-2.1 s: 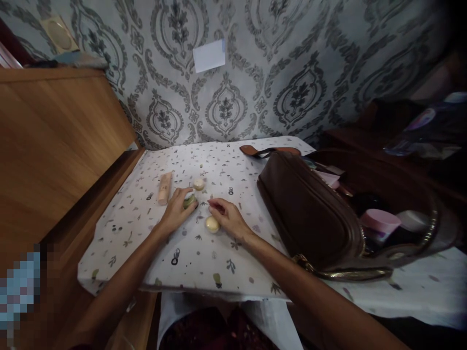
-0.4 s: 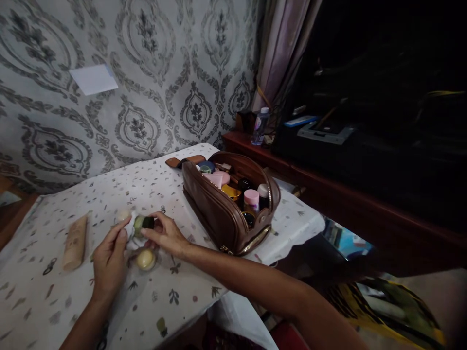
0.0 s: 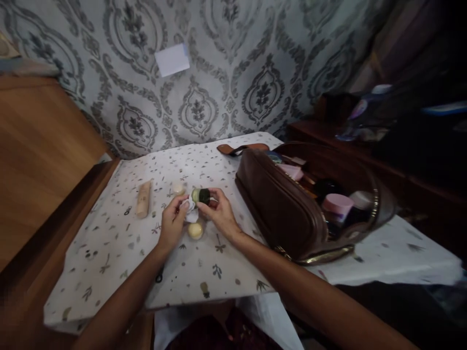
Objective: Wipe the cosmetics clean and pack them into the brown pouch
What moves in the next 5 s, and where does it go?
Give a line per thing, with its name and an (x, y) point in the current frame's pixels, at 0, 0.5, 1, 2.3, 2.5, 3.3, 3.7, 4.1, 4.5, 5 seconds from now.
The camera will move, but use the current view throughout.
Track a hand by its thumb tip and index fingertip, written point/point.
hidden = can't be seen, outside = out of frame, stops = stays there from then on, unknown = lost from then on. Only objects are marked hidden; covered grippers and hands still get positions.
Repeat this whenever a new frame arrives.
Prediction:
green jar with dark lid: (201, 196) (199, 203) (194, 203) (195, 201) (198, 199) (205, 211) (208, 208) (199, 200) (209, 208) (374, 175)
white wipe: (190, 209) (190, 203) (184, 207) (184, 212) (187, 212) (199, 208) (202, 203) (188, 208) (189, 212) (297, 193)
right hand: (197, 203)/(205, 191) (193, 213)/(195, 197) (192, 207)/(200, 199) (193, 206)/(198, 188) (193, 207)/(198, 194) (200, 215)/(196, 204) (198, 214)/(199, 206) (193, 212)/(197, 196) (201, 221)/(204, 193) (355, 191)/(363, 153)

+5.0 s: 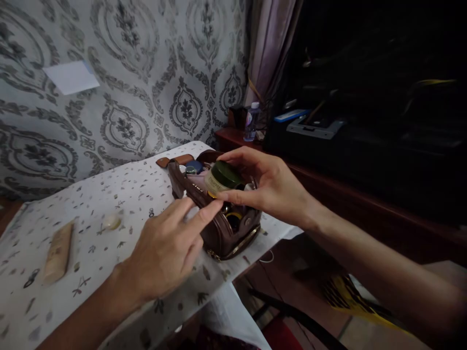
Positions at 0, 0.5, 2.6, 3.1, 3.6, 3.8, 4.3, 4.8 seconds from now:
green jar with dark lid: (223, 180) (225, 197) hidden hidden (227, 212) (224, 203) (223, 186) (219, 186)
small jar with yellow lid: (130, 266) (130, 266) (130, 266) (130, 266) (130, 266) (130, 266) (130, 266) (135, 255)
white wipe: (188, 204) (196, 214) hidden (196, 241) (197, 236) (196, 236) (200, 215) (130, 256)
left hand: (190, 225)/(218, 200) (197, 226)/(224, 208) unknown
right hand: (214, 195)/(216, 164) (227, 202)/(214, 186) unknown

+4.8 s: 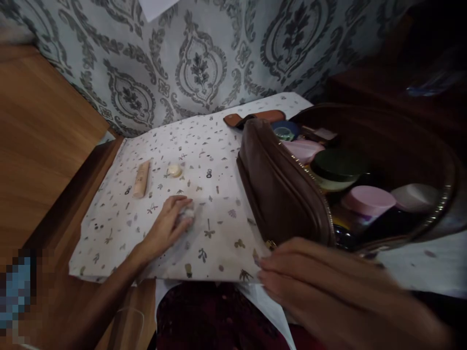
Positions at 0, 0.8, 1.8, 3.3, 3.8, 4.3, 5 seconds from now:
small jar with yellow lid: (192, 208) (199, 196) (199, 198) (189, 209) (198, 207) (206, 204) (294, 263)
white wipe: (187, 208) (188, 199) (186, 199) (180, 206) (192, 207) (192, 207) (213, 219)
left hand: (187, 212)/(191, 201) (190, 203)/(196, 182) (196, 203)/(193, 194) (185, 193)/(186, 196) (192, 195)/(191, 200) (196, 201)/(195, 197) (228, 211)/(254, 195)
right hand: (270, 296)/(242, 290) (193, 200)/(197, 193) (198, 205)/(198, 198) (182, 220)/(186, 198) unknown

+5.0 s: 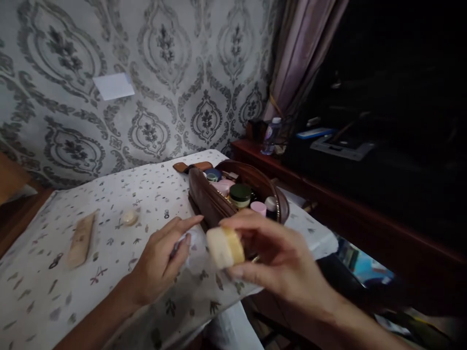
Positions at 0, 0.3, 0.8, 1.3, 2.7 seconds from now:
small jar with yellow lid: (225, 247) (278, 193) (248, 201) hidden (230, 208)
white wipe: (177, 247) (197, 243) (228, 236) hidden hidden
left hand: (188, 237)/(202, 219) (217, 228)/(237, 213) (213, 232)/(237, 214) (213, 232)/(235, 216) (206, 239)/(229, 218)
right hand: (223, 270)/(219, 228) (272, 208)/(266, 180) (244, 206)/(243, 211) (223, 216)/(229, 218) (227, 203)/(227, 212)

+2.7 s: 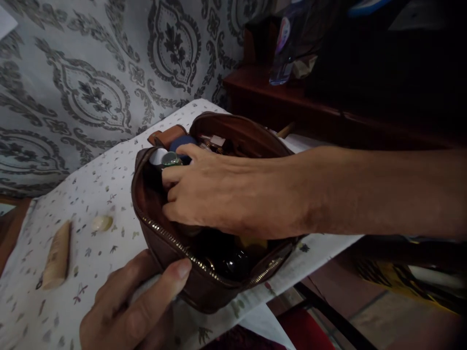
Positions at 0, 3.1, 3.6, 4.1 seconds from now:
green jar with dark lid: hidden (215, 183) (206, 225) (216, 237)
small jar with yellow lid: (190, 227) (208, 245) hidden hidden
right hand: (195, 206)/(194, 223) (222, 203)/(225, 183) (217, 236)/(189, 220) (227, 250)/(205, 239)

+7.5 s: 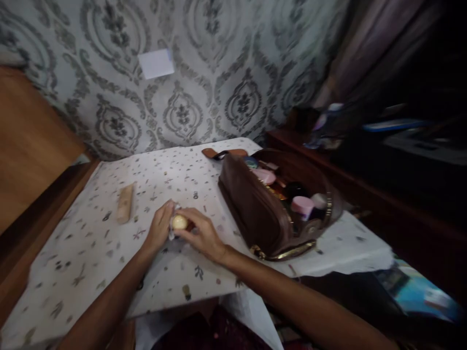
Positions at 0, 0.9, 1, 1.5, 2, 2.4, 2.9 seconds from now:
small jar with yellow lid: (179, 223) (241, 219) (253, 218) (358, 212) (357, 199) (345, 198) (338, 197)
white wipe: (173, 220) (185, 222) (185, 228) (274, 172) (293, 203) (288, 208) (280, 188)
left hand: (175, 203)/(176, 215) (188, 220)/(192, 217) (189, 223)/(193, 226) (273, 187)/(287, 188) (293, 208)/(279, 195) (291, 214)/(275, 201) (278, 193)/(273, 188)
right hand: (173, 232)/(173, 215) (182, 230)/(184, 227) (181, 235)/(186, 232) (318, 231)/(315, 202) (334, 210)/(330, 191) (326, 213)/(321, 191) (325, 211)/(311, 201)

